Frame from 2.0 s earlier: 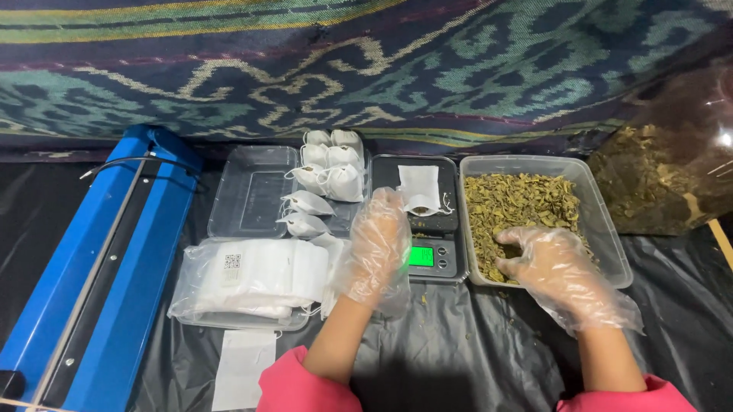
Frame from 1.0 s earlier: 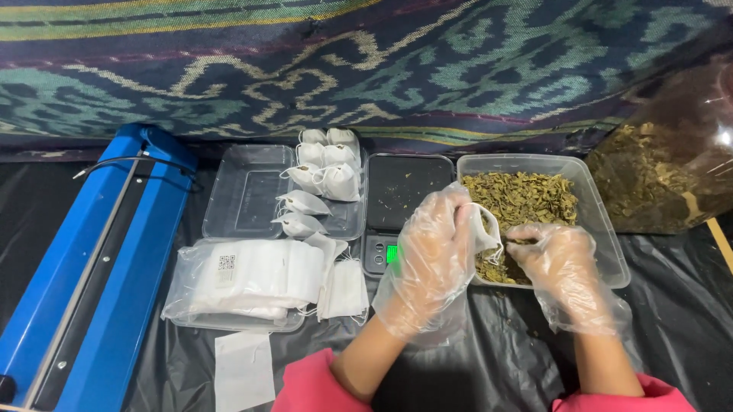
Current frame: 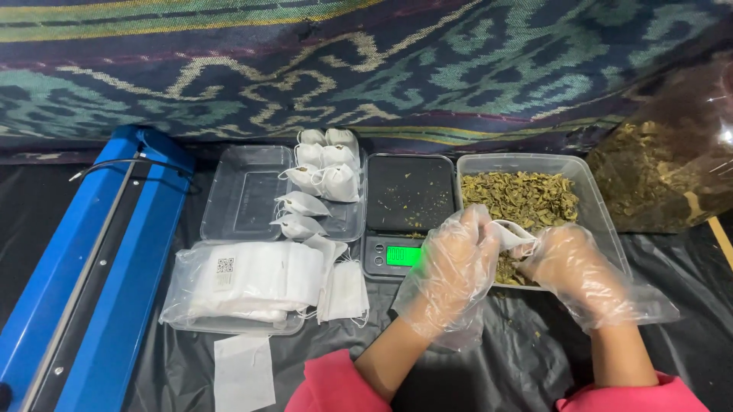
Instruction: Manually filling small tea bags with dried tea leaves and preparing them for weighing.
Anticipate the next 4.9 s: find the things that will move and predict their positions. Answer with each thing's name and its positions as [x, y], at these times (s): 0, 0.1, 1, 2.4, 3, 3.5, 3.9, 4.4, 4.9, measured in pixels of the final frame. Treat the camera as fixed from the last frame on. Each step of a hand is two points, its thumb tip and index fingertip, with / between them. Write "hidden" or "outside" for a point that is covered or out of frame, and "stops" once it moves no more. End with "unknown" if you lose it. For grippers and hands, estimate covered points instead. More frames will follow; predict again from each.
left hand: [486, 228]/[483, 231] [486, 229]/[485, 227] [490, 221]/[495, 218] [488, 229]/[488, 214] [489, 233]/[491, 216] [487, 235]/[490, 209] [487, 233]/[490, 211] [484, 235]/[490, 217] [487, 233]/[489, 217]
right hand: [519, 263]/[538, 266] [520, 254]/[542, 268] [529, 227]/[530, 218] [550, 233]/[519, 224] [532, 236]/[524, 224] [528, 238]/[526, 225] [519, 233]/[516, 208] [527, 229]/[526, 220] [526, 228]/[522, 222]

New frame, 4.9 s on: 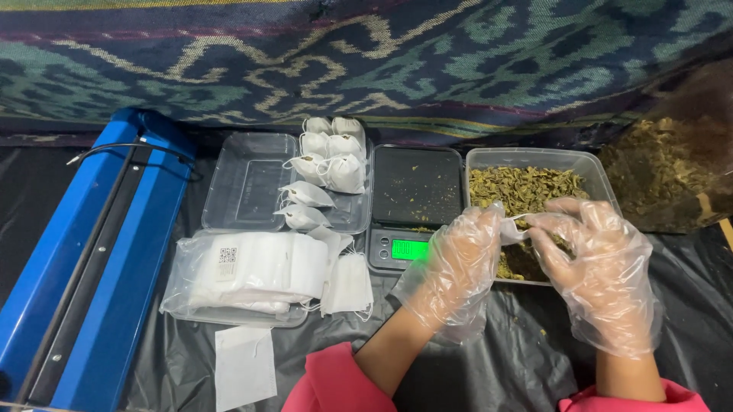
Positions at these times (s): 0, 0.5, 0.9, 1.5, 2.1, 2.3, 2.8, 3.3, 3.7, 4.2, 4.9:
white drawstring tea bag: [511, 231] [508, 230] [509, 230] [513, 230] [521, 224] [478, 184] [423, 188] stops
left hand: [495, 230]/[499, 213] [494, 232]/[498, 208] [493, 232]/[498, 208] [496, 243]/[508, 204] [499, 233]/[512, 213] [459, 197]/[470, 185] [414, 204]/[412, 203] [409, 220]/[410, 203] [415, 221]/[411, 198] [411, 212]/[410, 197] [402, 212]/[408, 195]
right hand: [537, 226]/[533, 219] [517, 237]/[532, 222] [517, 232]/[533, 223] [519, 241]/[524, 229] [534, 238]/[541, 229] [556, 227]/[560, 217] [535, 230]/[532, 229] [529, 233]/[528, 230] [527, 234]/[525, 232] [524, 239]/[521, 234] [516, 244]/[514, 235]

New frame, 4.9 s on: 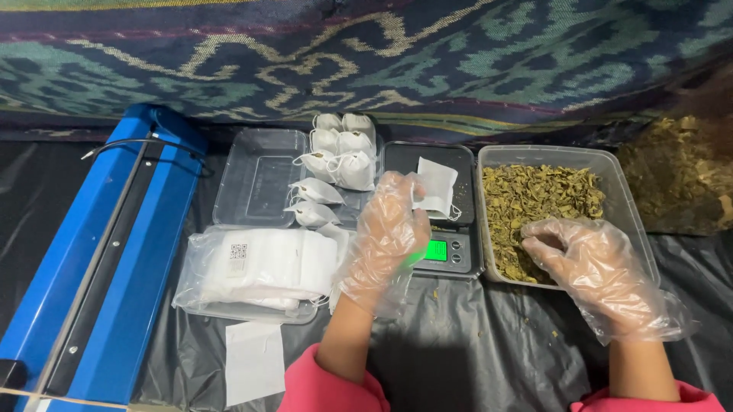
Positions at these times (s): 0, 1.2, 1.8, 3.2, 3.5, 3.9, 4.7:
white drawstring tea bag: [435, 188] [435, 188] [435, 188] [435, 188] [435, 188] [435, 188] [466, 200]
left hand: [414, 210]/[420, 193] [413, 214]/[417, 196] [416, 199]/[417, 194] [420, 216]/[424, 200] [417, 220]/[425, 198] [415, 221]/[423, 199] [441, 196]/[442, 200]

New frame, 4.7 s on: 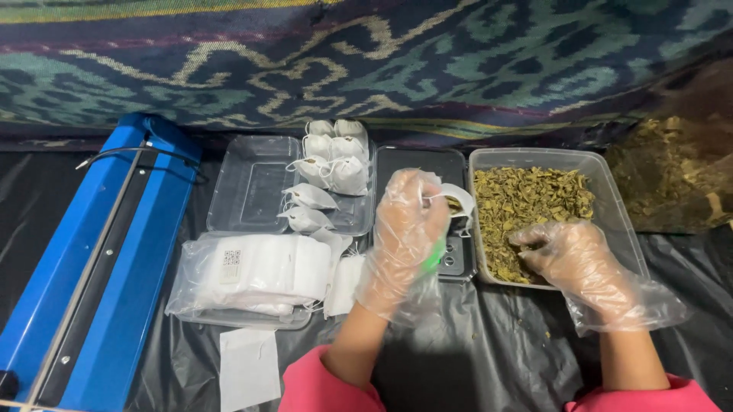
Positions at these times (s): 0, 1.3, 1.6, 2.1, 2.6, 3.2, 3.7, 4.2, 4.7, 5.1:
white drawstring tea bag: [456, 203] [523, 228] [526, 232] [520, 232] [522, 231] [517, 227] [515, 232] [480, 178] [425, 188] [422, 191]
left hand: [432, 199]/[432, 203] [500, 225]/[505, 222] [500, 225]/[503, 232] [505, 226]/[505, 230] [499, 225]/[502, 234] [501, 225]/[508, 235] [501, 234]/[505, 205] [464, 192]/[466, 193] [411, 202]/[415, 201] [396, 214]/[407, 205]
right hand: [531, 255]/[517, 241] [542, 248]/[547, 237] [569, 232]/[569, 219] [549, 225]/[539, 214] [552, 213]/[545, 201] [520, 224]/[521, 210] [519, 223]/[516, 222] [533, 216]/[532, 195] [506, 225]/[503, 211] [504, 228]/[500, 218]

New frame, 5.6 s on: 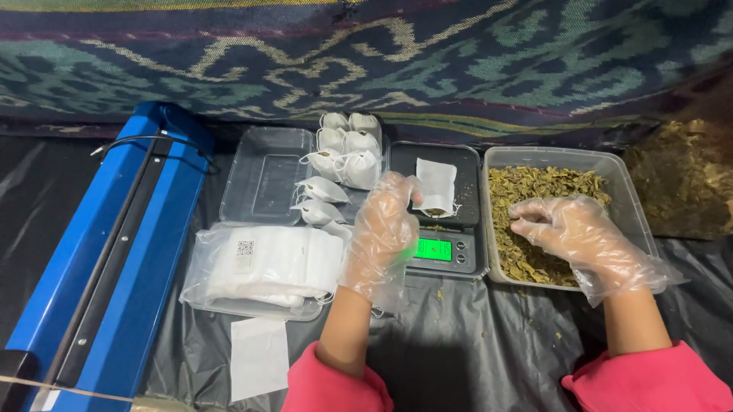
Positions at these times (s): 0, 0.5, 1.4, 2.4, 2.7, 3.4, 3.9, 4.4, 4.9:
white drawstring tea bag: [435, 187] [435, 187] [435, 187] [475, 218] [476, 211] [469, 220] [467, 226] [472, 232] [466, 233]
left hand: [397, 222]/[416, 204] [396, 223]/[416, 204] [396, 225]/[414, 205] [457, 201]/[458, 196] [457, 198]/[457, 202] [498, 227]/[483, 196] [496, 228]/[490, 194] [492, 225]/[475, 236] [494, 224]/[491, 210]
right hand: [516, 226]/[512, 215] [516, 226]/[512, 214] [517, 227]/[513, 217] [508, 204]/[510, 182] [499, 210]/[499, 202] [499, 221]/[494, 216] [486, 225]/[489, 219] [493, 223]/[493, 221] [496, 219]/[495, 222]

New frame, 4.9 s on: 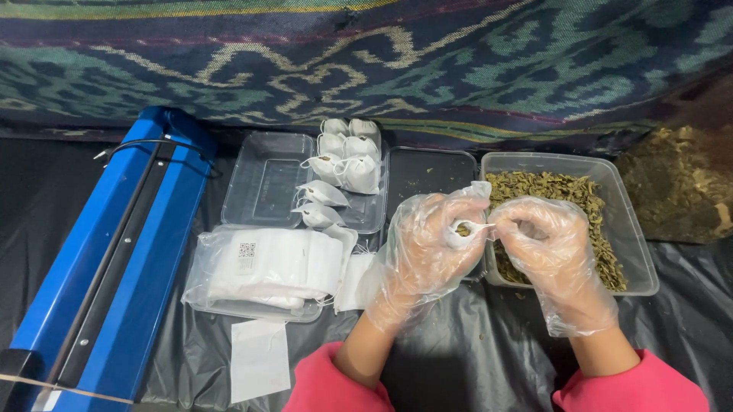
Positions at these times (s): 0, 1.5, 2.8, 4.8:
white drawstring tea bag: [463, 233] [462, 221] [509, 271] [352, 186]
left hand: [489, 223]/[486, 209] [466, 214]/[475, 210] [491, 233]/[491, 243] [351, 173]/[350, 160]
right hand: [491, 220]/[491, 223] [511, 212]/[509, 232] [529, 204]/[523, 222] [480, 224]/[471, 210]

